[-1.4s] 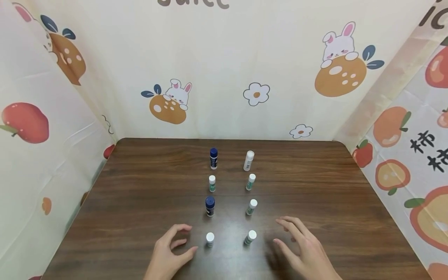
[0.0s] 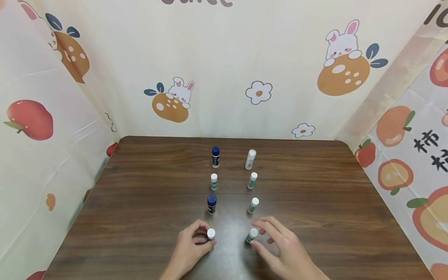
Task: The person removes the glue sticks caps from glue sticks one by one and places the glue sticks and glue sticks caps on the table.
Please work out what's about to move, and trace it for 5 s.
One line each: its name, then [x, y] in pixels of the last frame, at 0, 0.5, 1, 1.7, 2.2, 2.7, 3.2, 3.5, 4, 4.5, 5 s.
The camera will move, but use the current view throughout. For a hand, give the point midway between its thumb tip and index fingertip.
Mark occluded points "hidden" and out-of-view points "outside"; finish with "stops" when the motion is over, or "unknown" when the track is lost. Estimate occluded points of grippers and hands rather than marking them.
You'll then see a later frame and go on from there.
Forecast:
green-labeled glue stick: [211, 239] [208, 234] [204, 232] [204, 235] [203, 235] [202, 236] [203, 237] [203, 238] [204, 237] [203, 234] [199, 227]
white glue stick cap: [211, 233] [210, 229] [210, 228] [215, 232] [215, 232] [216, 234] [217, 236] [216, 236] [217, 237] [222, 234] [227, 236]
left hand: [213, 240] [209, 236] [208, 235] [210, 237] [209, 237] [209, 239] [209, 239] [209, 240] [209, 240] [207, 236] [201, 229]
right hand: [251, 235] [244, 232] [232, 230] [218, 234] [213, 239] [213, 241] [213, 243] [213, 244] [214, 243] [218, 240] [225, 243]

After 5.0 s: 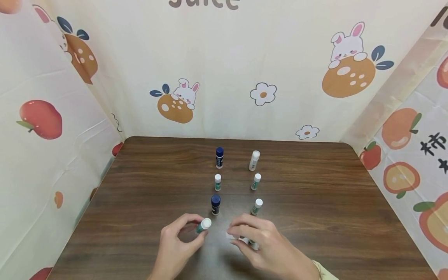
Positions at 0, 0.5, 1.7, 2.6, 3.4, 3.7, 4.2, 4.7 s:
green-labeled glue stick: [203, 226] [195, 217] [180, 199] [173, 195] stops
white glue stick cap: [232, 236] hidden [264, 249] [275, 251] [282, 258] [286, 261] [290, 265] [290, 265]
left hand: [205, 228] [197, 220] [179, 202] [172, 196] [167, 195] stops
right hand: [229, 242] [236, 247] [259, 256] [270, 256] [279, 266] [282, 269] stops

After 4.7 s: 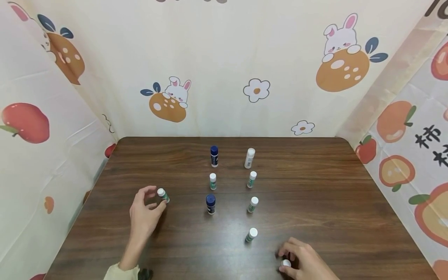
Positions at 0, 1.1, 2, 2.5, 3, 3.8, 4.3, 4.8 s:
green-labeled glue stick: [250, 237] [250, 237] [250, 237] [250, 236] [247, 231] [240, 229] [238, 230] [235, 229]
left hand: [159, 197] [200, 221] [235, 235] [250, 237] [253, 235] [249, 232] [246, 233] [240, 234]
right hand: [280, 267] [278, 252] [267, 244] [262, 240] [258, 237] [250, 238] stops

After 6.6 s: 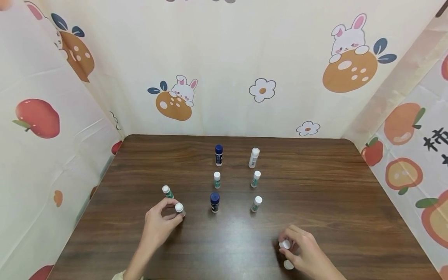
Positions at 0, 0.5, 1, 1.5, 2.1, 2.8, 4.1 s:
green-labeled glue stick: [181, 210] [169, 208] [166, 206] stops
left hand: [180, 213] [169, 210] [165, 207] [164, 206] [161, 205] [186, 209] [209, 207]
right hand: [281, 250] [285, 253] [286, 254] [285, 255] [287, 248] [290, 229] [272, 216]

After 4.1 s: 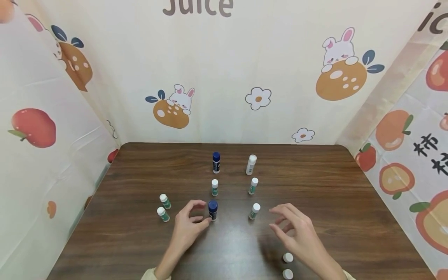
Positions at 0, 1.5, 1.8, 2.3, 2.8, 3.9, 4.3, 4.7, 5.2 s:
dark blue glue stick: [213, 214] [212, 214] [211, 211] [209, 210] [207, 212] [206, 219] [206, 219] [206, 219] [202, 222]
dark blue glue stick cap: [213, 205] [222, 206] [222, 204] [223, 205] [222, 208] [221, 214] [224, 211] [225, 210] [228, 211]
left hand: [208, 214] [218, 214] [218, 211] [215, 210] [213, 213] [212, 220] [210, 221] [209, 222] [204, 225]
right hand: [270, 222] [238, 201] [231, 203] [223, 209] [219, 213] [218, 220] [221, 217] [221, 216] [225, 217]

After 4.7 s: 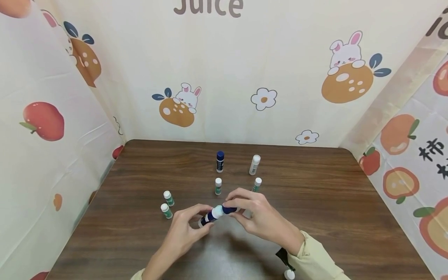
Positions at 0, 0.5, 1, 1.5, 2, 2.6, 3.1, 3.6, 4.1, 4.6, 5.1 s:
dark blue glue stick: [210, 217] [206, 219] [198, 219] [187, 221] [181, 223] [172, 224] [167, 224] stops
dark blue glue stick cap: [230, 208] [233, 209] [242, 212] [250, 216] [257, 218] [269, 225] [279, 233] [284, 240] stops
left hand: [213, 220] [208, 223] [199, 223] [188, 225] [181, 225] [172, 228] [167, 226] [166, 226] [165, 224] [165, 218] [174, 212]
right hand: [226, 214] [230, 215] [240, 217] [247, 221] [254, 223] [266, 231] [276, 238] [281, 245] [282, 248] [282, 246] [284, 245]

